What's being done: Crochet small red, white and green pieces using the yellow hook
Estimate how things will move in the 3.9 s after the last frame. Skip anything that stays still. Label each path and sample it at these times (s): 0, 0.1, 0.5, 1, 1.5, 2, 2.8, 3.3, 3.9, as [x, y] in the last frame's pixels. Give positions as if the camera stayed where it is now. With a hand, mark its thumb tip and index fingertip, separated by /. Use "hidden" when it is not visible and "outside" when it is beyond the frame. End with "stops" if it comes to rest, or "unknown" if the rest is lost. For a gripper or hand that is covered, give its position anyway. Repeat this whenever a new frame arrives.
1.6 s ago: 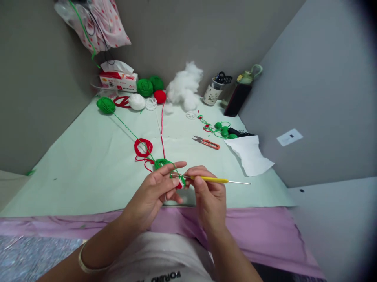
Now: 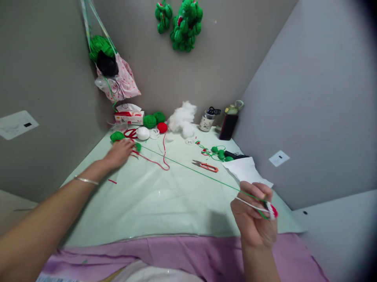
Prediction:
yellow crochet hook: hidden hidden [228, 184] [223, 194] [221, 201] [212, 196] [225, 214] [224, 207] [219, 200]
small red, white and green crochet piece: [270, 210] [263, 208] [227, 199] [208, 208] [194, 202] [190, 203] [181, 201] [181, 198] [181, 197]
loose green yarn bundle: [137, 146] [129, 147] [135, 157] stops
left hand: [144, 153]/[145, 148] [137, 148]/[135, 145] [179, 169]/[186, 165] [189, 184]/[195, 200] [193, 200]/[185, 178] [191, 202]/[188, 184] [184, 200]/[184, 186] [186, 196]/[185, 183] [184, 193]/[185, 185]
right hand: [262, 188]/[266, 194] [254, 187]/[258, 192] [225, 183]/[222, 186] [212, 191]/[207, 195] [202, 195]/[198, 195] [202, 193]/[196, 194] [204, 207]/[195, 202] [202, 200]/[194, 197] [202, 197]/[194, 196]

